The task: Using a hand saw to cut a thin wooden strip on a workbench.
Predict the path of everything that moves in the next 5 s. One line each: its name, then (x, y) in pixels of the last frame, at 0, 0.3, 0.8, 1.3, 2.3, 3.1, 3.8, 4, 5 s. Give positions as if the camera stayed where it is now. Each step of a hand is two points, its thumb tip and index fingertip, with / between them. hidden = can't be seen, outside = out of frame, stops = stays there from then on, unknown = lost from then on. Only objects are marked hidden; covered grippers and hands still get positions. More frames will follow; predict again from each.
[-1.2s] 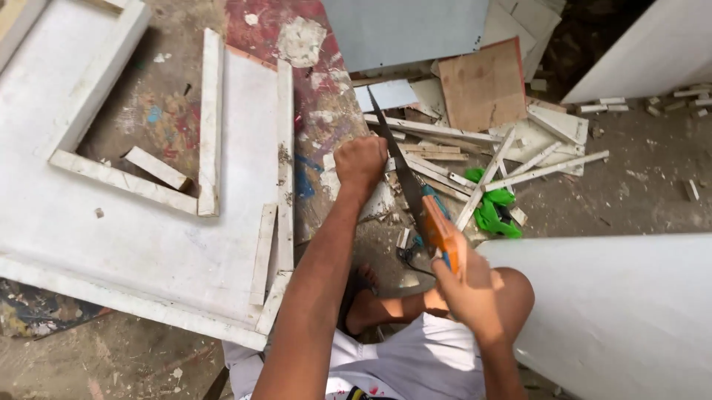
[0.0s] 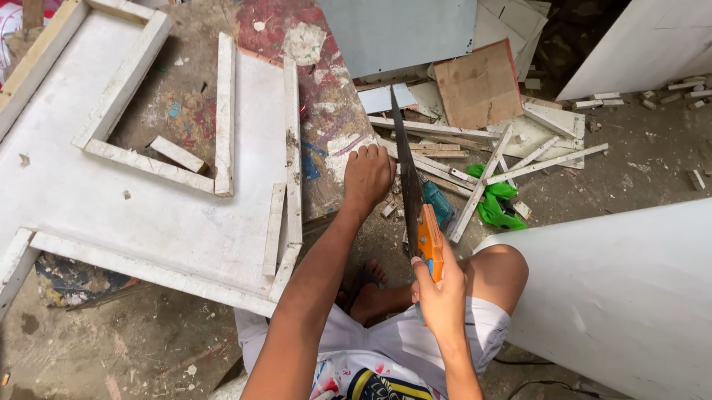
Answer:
hand saw with orange handle: (413, 194) (409, 198) (435, 255) (434, 239) (442, 253) (444, 251) (441, 237) (439, 240) (443, 253)
left hand: (391, 160)/(381, 166) (375, 144)/(376, 170) stops
right hand: (419, 260)/(428, 226) (419, 267)/(426, 235) (454, 328)/(450, 303) (455, 300)/(448, 288) (467, 327)/(459, 308) (477, 333)/(479, 297) (467, 317)/(463, 289) (464, 319)/(462, 288) (472, 335)/(480, 301)

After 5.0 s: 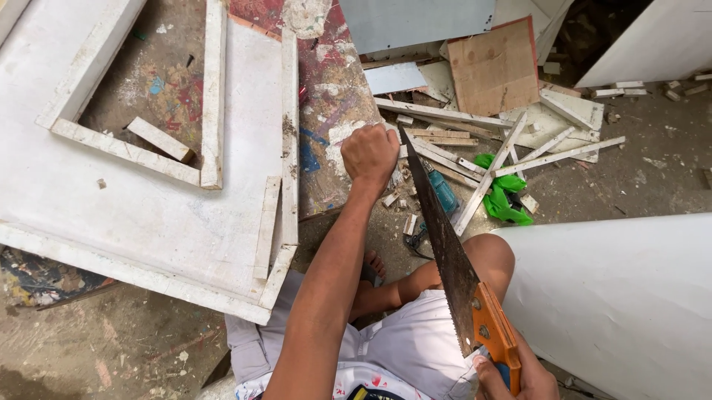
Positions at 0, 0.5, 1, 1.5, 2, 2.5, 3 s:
hand saw with orange handle: (453, 261) (444, 253) (431, 226) (433, 221) (434, 229) (425, 221) (434, 213)
thin white wooden strip: (402, 151) (403, 154) (401, 151) (400, 148) (396, 152) (387, 146) (384, 134)
left hand: (384, 128)/(383, 148) (386, 133)/(384, 151) (382, 127)/(382, 147) (385, 122)/(379, 140) (385, 126)/(377, 140) (385, 119)/(377, 135) (372, 101)/(369, 130)
right hand: (481, 357)/(491, 317) (471, 334)/(469, 311) (448, 308)/(447, 272) (451, 305)/(458, 313) (452, 314)/(459, 329) (449, 302)/(449, 284) (459, 302)/(473, 324)

